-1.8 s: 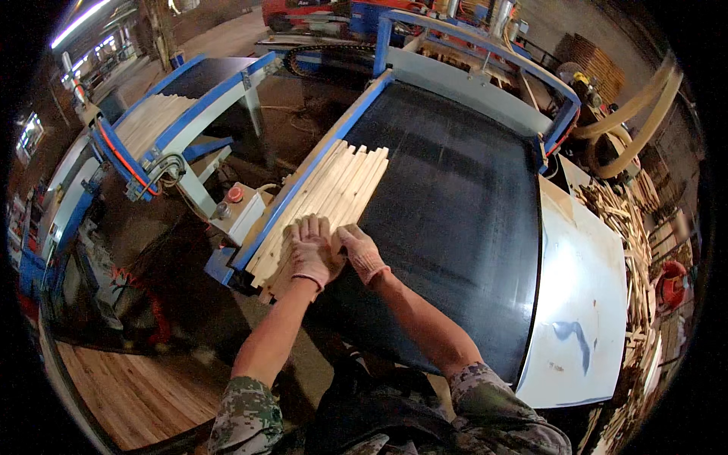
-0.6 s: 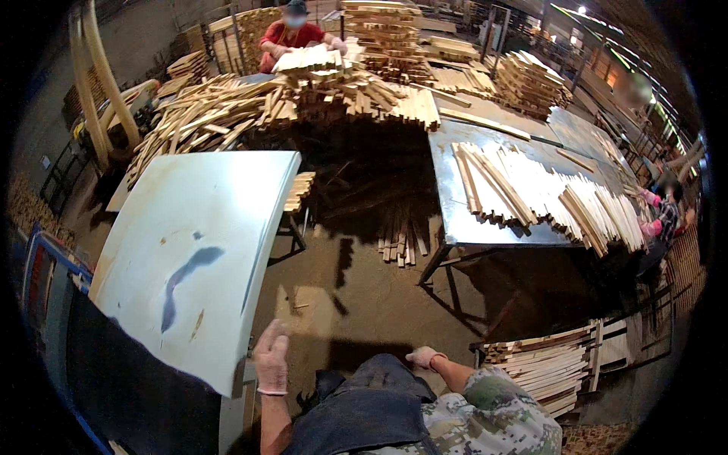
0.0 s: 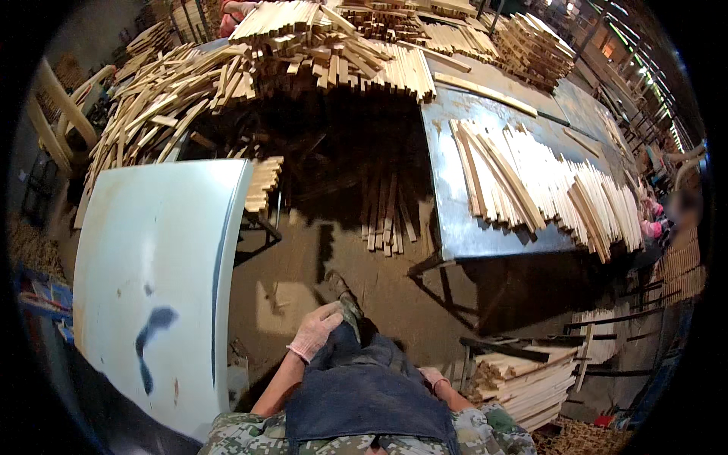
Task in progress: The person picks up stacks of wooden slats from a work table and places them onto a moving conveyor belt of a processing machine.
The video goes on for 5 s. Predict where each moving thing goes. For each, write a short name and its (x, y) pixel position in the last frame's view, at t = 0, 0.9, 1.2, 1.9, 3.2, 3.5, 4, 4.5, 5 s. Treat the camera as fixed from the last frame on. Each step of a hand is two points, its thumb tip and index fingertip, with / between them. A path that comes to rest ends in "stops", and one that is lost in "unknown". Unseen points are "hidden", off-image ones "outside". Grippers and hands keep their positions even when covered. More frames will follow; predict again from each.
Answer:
wide stack of pale wooden slats: (279, 19) (279, 19) (279, 19) (279, 19) (293, 24) stops
left hand: (338, 315)/(340, 306) (309, 170)/(308, 173) (274, 90)/(272, 96) (233, 41)/(216, 47) (245, 60)/(248, 57) (253, 58)/(255, 58) (249, 45)/(251, 50) (253, 41)/(256, 50) (260, 43)/(263, 48)
right hand: (415, 371)/(413, 370) (380, 227)/(376, 226) (354, 121)/(353, 122) (343, 26)/(352, 27) (332, 17)/(326, 27) (334, 17)/(325, 27) (333, 20)/(329, 34) (337, 17)/(329, 25) (341, 22)/(334, 32)

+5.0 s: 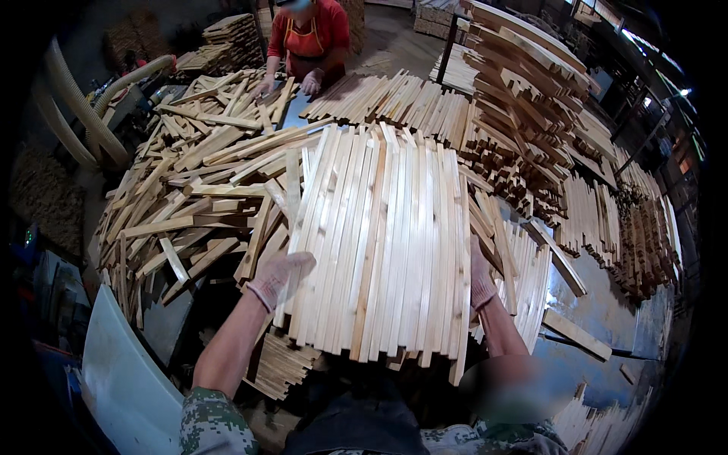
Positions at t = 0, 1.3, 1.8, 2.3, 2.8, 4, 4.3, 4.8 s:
wide stack of pale wooden slats: (379, 242) (381, 314) (386, 318) (358, 326) (250, 407) outside outside outside
left hand: (306, 252)/(311, 254) (301, 314)/(312, 311) (303, 333)/(312, 325) (301, 365)/(301, 320) (260, 443)/(259, 433) outside outside outside
right hand: (468, 234)/(447, 241) (483, 299)/(453, 299) (484, 305)/(467, 301) (494, 290)/(465, 280) (353, 317)/(340, 308) (158, 432)/(164, 430) (146, 432)/(151, 429) (148, 446)/(149, 435)

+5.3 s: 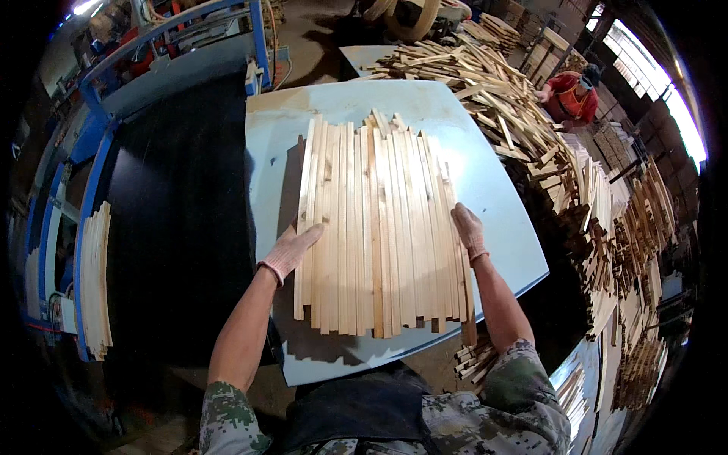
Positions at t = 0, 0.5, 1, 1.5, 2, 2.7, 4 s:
wide stack of pale wooden slats: (379, 225) (380, 228) (384, 224) (348, 215) (211, 263) (160, 261) (158, 263)
layer of pale wooden slats: hidden hidden hidden hidden (372, 211) (372, 211) (389, 218)
left hand: (322, 226)/(313, 219) (332, 234)/(326, 222) (337, 240)/(331, 231) (283, 254)/(281, 226) (160, 303)/(164, 280) (128, 280)/(116, 270) (328, 309)/(314, 271)
right hand: (459, 203)/(459, 217) (444, 220)/(447, 219) (454, 224)/(452, 223) (432, 210)/(431, 205) (254, 247)/(263, 239) (179, 248)/(189, 242) (439, 188)/(443, 201)

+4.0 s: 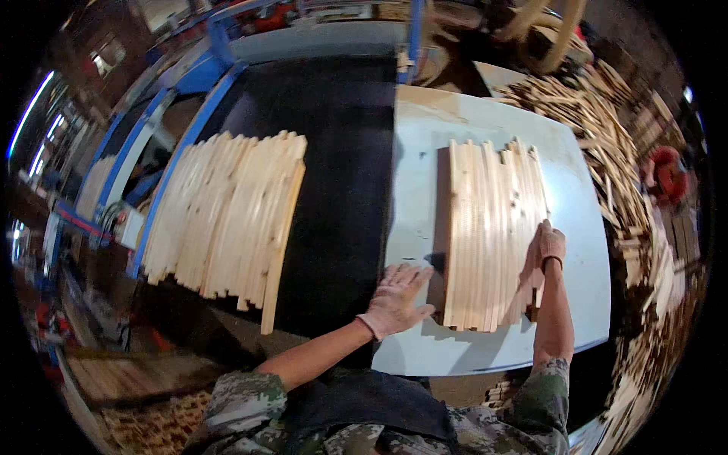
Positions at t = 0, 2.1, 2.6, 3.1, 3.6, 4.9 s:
layer of pale wooden slats: (494, 237) (336, 232) (336, 231) (330, 227) stops
small bundle of wooden slats: hidden (423, 233) (433, 233) (427, 185) (427, 185) (432, 225)
single brownish wooden slat: hidden hidden hidden (317, 226) (313, 214) (259, 236)
left hand: (430, 309)/(428, 269) (323, 294)/(302, 262) (332, 297)/(310, 264) (345, 303)/(313, 265) (328, 294)/(302, 265) (263, 273)/(269, 262)
right hand: (546, 221)/(544, 234) (418, 235)/(441, 208) (408, 210)/(425, 182) (334, 151)/(335, 137) (325, 105)/(335, 89) (416, 238)/(419, 220)

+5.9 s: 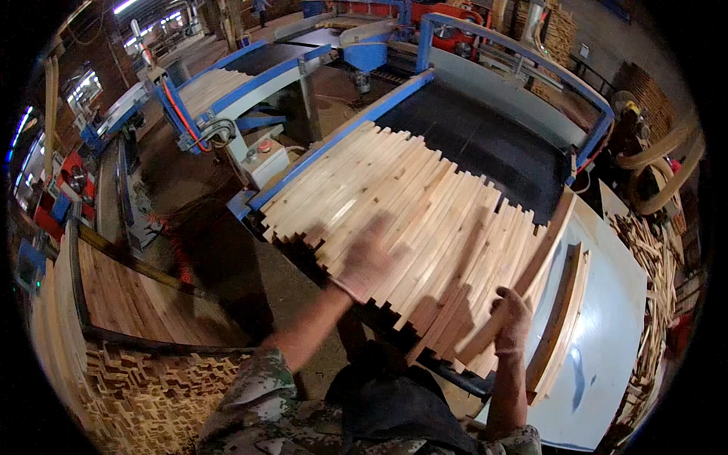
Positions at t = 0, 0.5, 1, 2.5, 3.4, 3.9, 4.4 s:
single brownish wooden slat: (529, 279) (541, 307) (521, 390) outside outside hidden hidden
left hand: (406, 252)/(392, 218) (281, 171)/(259, 150) (358, 292)/(371, 292) unknown
right hand: (511, 293)/(505, 293) (527, 321)/(522, 323) (495, 402)/(498, 394) outside outside outside outside

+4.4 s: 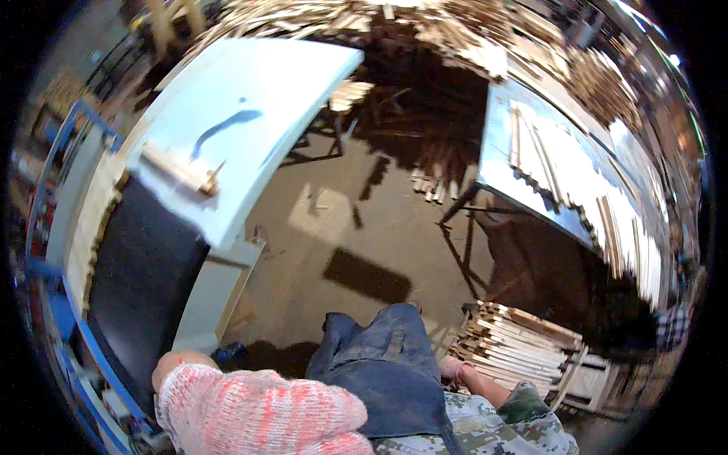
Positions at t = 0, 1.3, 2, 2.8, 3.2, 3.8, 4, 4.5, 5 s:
left hand: outside (233, 363)/(217, 315) (235, 352)/(206, 328) (248, 378)/(258, 361) (247, 403)/(252, 379) (249, 403)/(248, 374) (249, 411)/(245, 388) (255, 432)/(244, 406) (245, 412)/(245, 392)
right hand: (440, 376)/(438, 374) (424, 298)/(423, 297) (432, 294)/(429, 295) (268, 372)/(264, 366) (256, 362)/(269, 365) (253, 359)/(263, 362) (252, 376)/(260, 376) (249, 388)/(257, 388) (252, 387)/(249, 386)

